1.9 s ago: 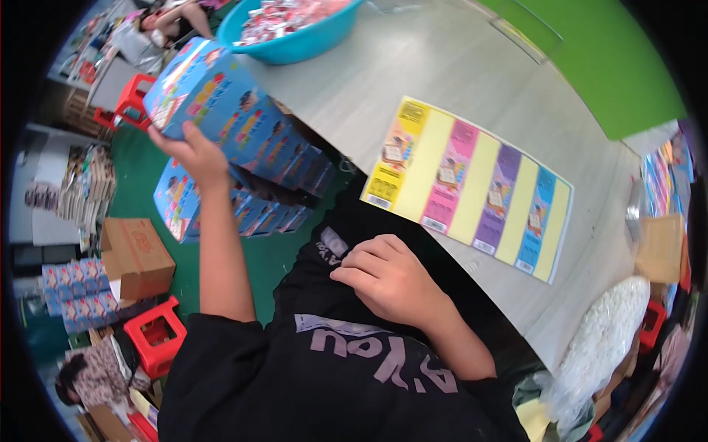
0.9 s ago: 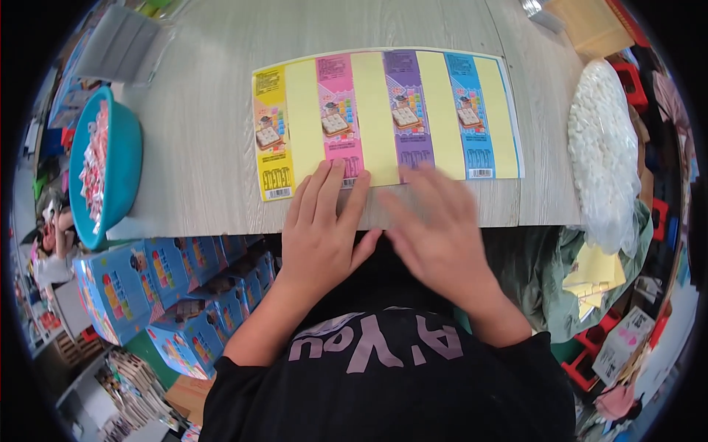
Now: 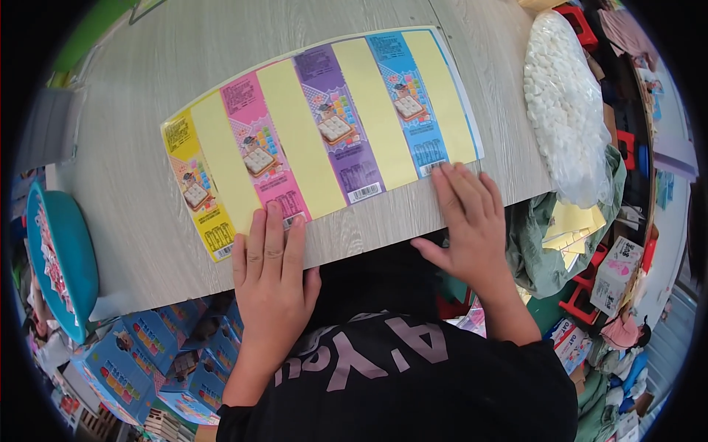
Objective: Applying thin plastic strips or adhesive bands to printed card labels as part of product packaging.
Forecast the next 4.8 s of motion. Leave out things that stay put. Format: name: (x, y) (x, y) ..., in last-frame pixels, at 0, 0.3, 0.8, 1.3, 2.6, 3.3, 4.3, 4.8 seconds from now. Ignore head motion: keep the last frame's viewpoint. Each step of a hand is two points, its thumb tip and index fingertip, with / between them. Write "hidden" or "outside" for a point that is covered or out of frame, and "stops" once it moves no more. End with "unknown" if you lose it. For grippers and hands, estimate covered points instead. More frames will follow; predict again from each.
yellow sheet of colourful labels: (310, 133) (305, 134) (290, 138) (291, 147) stops
left hand: (299, 269)/(293, 220) (292, 270)/(288, 218) (417, 261)/(421, 193) (329, 278)/(304, 214) (267, 249)/(210, 206) (253, 231)/(204, 186) (249, 234)/(206, 185) (266, 234)/(202, 181)
right hand: (418, 236)/(436, 171) (435, 225)/(474, 154) (417, 238)/(425, 201) (431, 230)/(434, 192) (328, 259)/(307, 250) (300, 270)/(273, 242) (299, 267)/(276, 243) (342, 258)/(317, 235)

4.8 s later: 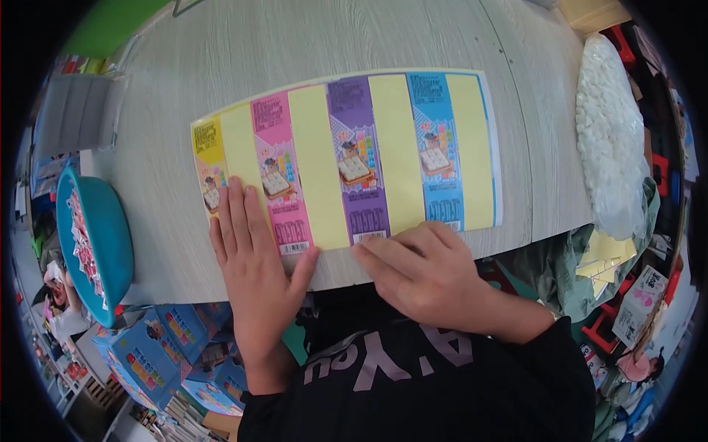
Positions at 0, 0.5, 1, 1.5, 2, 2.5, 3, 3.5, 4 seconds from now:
yellow sheet of colourful labels: (340, 160) (368, 170) stops
left hand: (311, 244)/(248, 187) (306, 237)/(247, 183) (279, 230)/(252, 184) (209, 236)/(187, 200) (209, 225)/(183, 190) (337, 163)/(323, 109) (338, 168)/(321, 101) (337, 160)/(322, 96) (304, 151)/(310, 108)
right hand: (386, 276)/(365, 253) (455, 251)/(437, 232) (494, 239)/(484, 222) (491, 237)/(483, 220) (525, 235)/(519, 218) (356, 192)/(323, 110) (412, 166)/(394, 83) (474, 133)/(470, 77) (490, 124)/(489, 96)

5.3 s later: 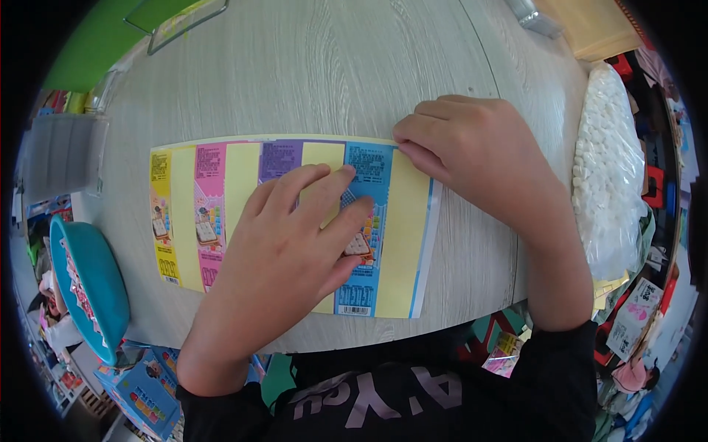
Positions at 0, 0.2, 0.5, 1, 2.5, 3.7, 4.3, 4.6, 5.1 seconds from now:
yellow sheet of colourful labels: (293, 227) (293, 223) (292, 223) (292, 223) (284, 230) (277, 244) (278, 237) stops
thin white and blue edge strip: (428, 241) (428, 241) (428, 241) (428, 241) (428, 241) (428, 241) (437, 235) (442, 231) (436, 225)
left hand: (344, 261)/(360, 210) (342, 258)/(360, 204) (343, 256)/(360, 203) (344, 253)/(359, 201) (350, 250)/(361, 202) (367, 233)/(386, 171) stops
right hand: (413, 147)/(417, 136) (417, 147)/(419, 135) (415, 147)/(421, 139) (417, 141)/(420, 136) (410, 138)/(415, 130) (396, 137)/(409, 132) (407, 126)/(395, 113) (416, 115)/(408, 99) (423, 124)/(409, 99)

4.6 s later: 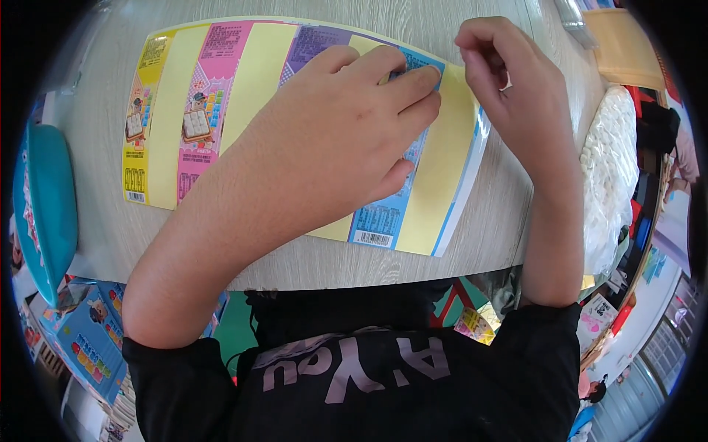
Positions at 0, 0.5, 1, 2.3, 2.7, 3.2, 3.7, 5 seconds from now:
yellow sheet of colourful labels: (293, 130) (297, 130) (303, 126) (316, 124) (322, 156) (327, 144) (337, 145) (351, 152)
thin white and blue edge strip: (470, 171) (468, 163) (463, 161) (458, 148) (482, 124) (533, 110) (534, 180) (550, 160)
left hand: (390, 160)/(426, 102) (386, 161)/(424, 100) (384, 161)/(422, 96) (393, 141)/(414, 71) (414, 119)/(419, 37) (410, 74)/(387, 12) (408, 64)/(393, 9) (396, 52)/(376, 2)
right hand: (466, 55)/(463, 38) (477, 62)/(465, 38) (495, 93)/(465, 61) (467, 64)/(467, 63) (481, 71)/(479, 67) (576, 156)/(576, 151) (568, 257)/(570, 243) (614, 186)/(612, 179)

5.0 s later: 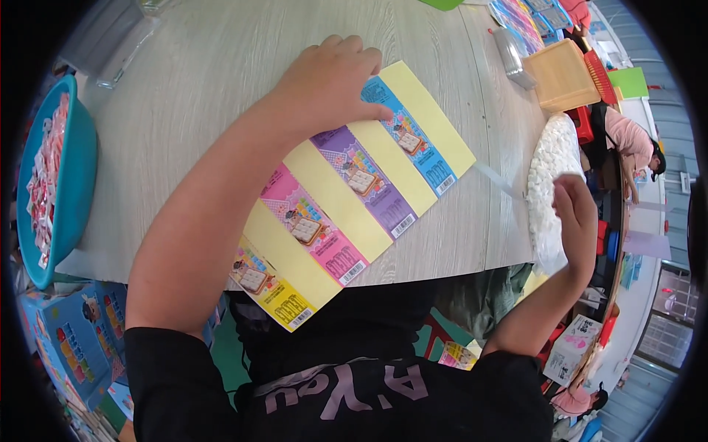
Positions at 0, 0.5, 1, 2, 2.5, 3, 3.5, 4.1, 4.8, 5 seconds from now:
left hand: (380, 112)/(367, 74) (376, 105)/(373, 66) (376, 121)/(366, 77) (375, 120)/(367, 76) (364, 76)/(362, 72) stops
right hand: (555, 187)/(553, 184) (407, 125)/(415, 121) (401, 129)/(411, 121) (399, 122)/(404, 111) (396, 115)/(398, 98) (395, 117)/(397, 97) (395, 117)/(396, 97) (396, 116)/(383, 98) (403, 115)/(373, 83) (404, 115)/(374, 84)

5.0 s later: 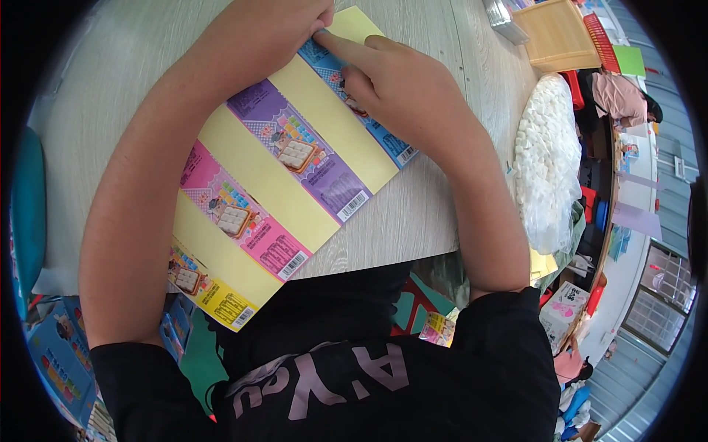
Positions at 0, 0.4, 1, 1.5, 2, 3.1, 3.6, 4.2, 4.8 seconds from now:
yellow sheet of colourful labels: (280, 169) (278, 168) (277, 167) (276, 165) (272, 167) (287, 169) (259, 177) (262, 161) (262, 169)
thin multicoloured edge strip: hidden (318, 32) (314, 29) (298, 38) (320, 60) (319, 164) (289, 17) (279, 33) (263, 41)
left hand: (314, 26)/(312, 23) (315, 25)/(313, 20) (317, 20)/(328, 10) (319, 5)/outside (322, 27)/(351, 7) (321, 57)/(334, 47) outside (248, 49)/(252, 44) (246, 54)/(249, 49)
right hand: (360, 66)/(322, 34) (356, 66)/(324, 38) (348, 70)/(324, 39) (356, 62)/(355, 43) (357, 75)/(356, 65) (404, 211)/(406, 198) (347, 108)/(346, 69) (278, 112)/(262, 79) (281, 109)/(253, 76)

